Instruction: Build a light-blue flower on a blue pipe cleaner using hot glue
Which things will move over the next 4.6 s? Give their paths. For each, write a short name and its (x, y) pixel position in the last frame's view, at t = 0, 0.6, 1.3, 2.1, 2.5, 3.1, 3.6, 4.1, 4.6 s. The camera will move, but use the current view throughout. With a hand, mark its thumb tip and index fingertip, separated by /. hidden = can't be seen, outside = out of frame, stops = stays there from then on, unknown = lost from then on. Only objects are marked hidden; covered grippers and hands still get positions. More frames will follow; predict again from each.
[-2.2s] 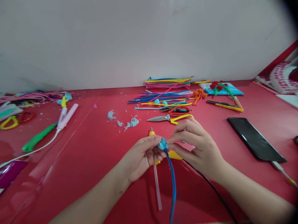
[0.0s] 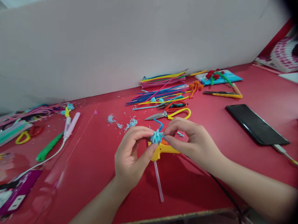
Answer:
light-blue flower on blue pipe cleaner: (157, 138) (157, 138) (157, 137) (156, 137) (158, 138) (158, 138) (158, 138) (145, 128) (129, 119)
left hand: (154, 144)/(155, 137) (154, 144)/(156, 138) (154, 145)/(155, 138) (153, 143)/(154, 137) (154, 145)/(156, 138) (155, 144)/(156, 138) (155, 145)/(156, 139) (142, 133)/(139, 127) (126, 121)/(124, 117)
right hand: (167, 137)/(167, 141) (166, 137)/(166, 142) (165, 136)/(164, 139) (166, 136)/(165, 137) (166, 136)/(166, 140) (165, 135)/(166, 141) (165, 136)/(167, 142) (167, 133)/(172, 142) (171, 152)/(161, 146)

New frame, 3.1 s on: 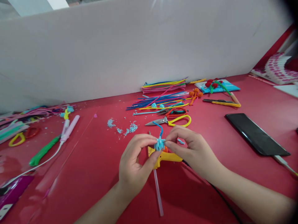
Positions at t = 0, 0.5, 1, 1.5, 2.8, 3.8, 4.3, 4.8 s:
light-blue flower on blue pipe cleaner: (160, 145) (159, 145) (147, 134) (131, 124) (139, 129) (139, 129) (138, 128) (136, 127)
yellow hot glue gun: (161, 156) (161, 156) (161, 156) (157, 153) (175, 137) (175, 136) (175, 136) (174, 138)
left hand: (156, 151)/(157, 145) (156, 152)/(157, 146) (144, 140)/(141, 133) (127, 126)/(126, 123) (135, 130)/(138, 126) (136, 131)/(137, 126) (135, 130)/(136, 126) (133, 129)/(133, 123)
right hand: (167, 142)/(168, 148) (166, 143)/(169, 150) (168, 140)/(173, 150) (172, 160)/(162, 153) (169, 144)/(172, 152) (169, 143)/(178, 154) (169, 144)/(178, 156) (167, 144)/(171, 149)

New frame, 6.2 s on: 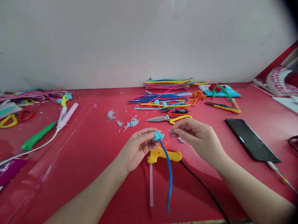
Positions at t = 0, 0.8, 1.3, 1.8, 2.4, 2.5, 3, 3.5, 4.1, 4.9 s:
light-blue flower on blue pipe cleaner: (158, 136) (162, 145) (162, 144) (164, 138) (164, 140) (164, 140) (163, 138) (163, 143) stops
small light-blue petal: (171, 133) (164, 141) hidden hidden hidden hidden hidden hidden hidden hidden
left hand: (156, 135)/(158, 132) (163, 142)/(164, 139) (162, 140)/(164, 139) (159, 148)/(163, 140) (159, 149)/(165, 140) (159, 149)/(166, 140) (160, 146)/(162, 138) (161, 137)/(164, 141) (161, 138)/(165, 139) (162, 140)/(164, 138)
right hand: (175, 131)/(173, 132) (167, 143)/(165, 144) (169, 143)/(166, 142) (171, 141)/(172, 142) (172, 140)/(172, 145) (172, 140)/(173, 145) (171, 140)/(172, 143) (173, 143)/(167, 141) (172, 142)/(168, 142) (171, 142)/(169, 142)

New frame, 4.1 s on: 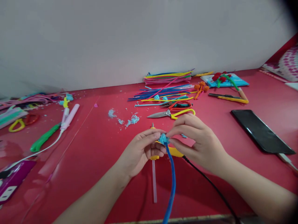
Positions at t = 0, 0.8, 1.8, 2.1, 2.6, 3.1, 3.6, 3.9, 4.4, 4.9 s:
light-blue flower on blue pipe cleaner: (163, 139) (163, 140) (165, 139) (164, 138) (165, 138) (150, 125) (137, 115) (130, 112) (143, 121) (145, 121)
yellow hot glue gun: (160, 152) (160, 152) (160, 152) (160, 152) (160, 152) (160, 152) (159, 148) (170, 145) (179, 130) (179, 131)
left hand: (161, 134)/(166, 135) (162, 136)/(165, 134) (157, 149)/(163, 140) (158, 149)/(165, 140) (159, 148)/(167, 140) (149, 132)/(145, 126) (137, 119)/(135, 113) (129, 115)/(128, 111) (139, 121)/(142, 116) (140, 122)/(142, 118)
right hand: (173, 138)/(168, 139) (171, 138)/(170, 138) (174, 142)/(174, 143) (174, 138)/(174, 142) (174, 137)/(175, 143) (178, 134)/(180, 143) (177, 155)/(165, 147) (167, 153)/(171, 152) (173, 138)/(169, 140) (174, 138)/(176, 146)

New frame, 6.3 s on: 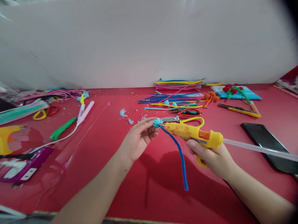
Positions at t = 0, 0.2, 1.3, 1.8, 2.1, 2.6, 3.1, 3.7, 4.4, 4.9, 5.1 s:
light-blue flower on blue pipe cleaner: (158, 123) (158, 123) (157, 123) (152, 121) (160, 125) (166, 132) (170, 138) (171, 142) (174, 146) (175, 145) (175, 142)
yellow hot glue gun: (194, 134) (194, 134) (189, 138) (169, 149) (171, 155) stops
small light-blue petal: hidden hidden hidden (196, 130) (198, 130) (192, 133) (183, 138) (180, 145) (179, 146) hidden hidden
left hand: (153, 123)/(155, 120) (153, 123)/(155, 120) (154, 123)/(156, 120) (149, 119)/(151, 117) (157, 124)/(158, 120) (164, 130)/(166, 127) (168, 136)/(172, 134) (172, 139)/(175, 138) (175, 141)/(176, 142) (176, 141)/(176, 140) (177, 142)/(176, 138)
right hand: (186, 140)/(193, 154) (186, 141)/(191, 152) (180, 144)/(185, 149) (176, 157)/(172, 149) (202, 130)/(200, 133) (193, 126)/(190, 128) (184, 139)/(185, 143) (184, 146)/(186, 150) (186, 150)/(184, 152) (185, 147)/(183, 151) (185, 147)/(183, 152)

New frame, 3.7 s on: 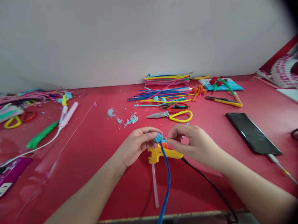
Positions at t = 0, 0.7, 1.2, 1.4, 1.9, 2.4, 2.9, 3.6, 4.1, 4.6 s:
light-blue flower on blue pipe cleaner: (159, 139) (161, 142) (162, 141) (162, 138) (160, 135) (162, 138) (163, 139) (167, 118) (166, 125) (166, 122)
left hand: (159, 135)/(162, 134) (162, 137)/(164, 138) (162, 137)/(164, 136) (163, 138)/(163, 134) (158, 144)/(162, 135) (157, 146)/(162, 138) (157, 146)/(162, 138) (161, 128)/(163, 113) (163, 125)/(161, 117) (168, 125)/(162, 116)
right hand: (170, 141)/(173, 145) (173, 145)/(171, 147) (171, 142)/(169, 147) (170, 142)/(169, 147) (168, 141)/(168, 143) (169, 139)/(172, 144) (168, 139)/(171, 145) (169, 119)/(164, 120) (169, 124)/(164, 125) (172, 119)/(166, 118)

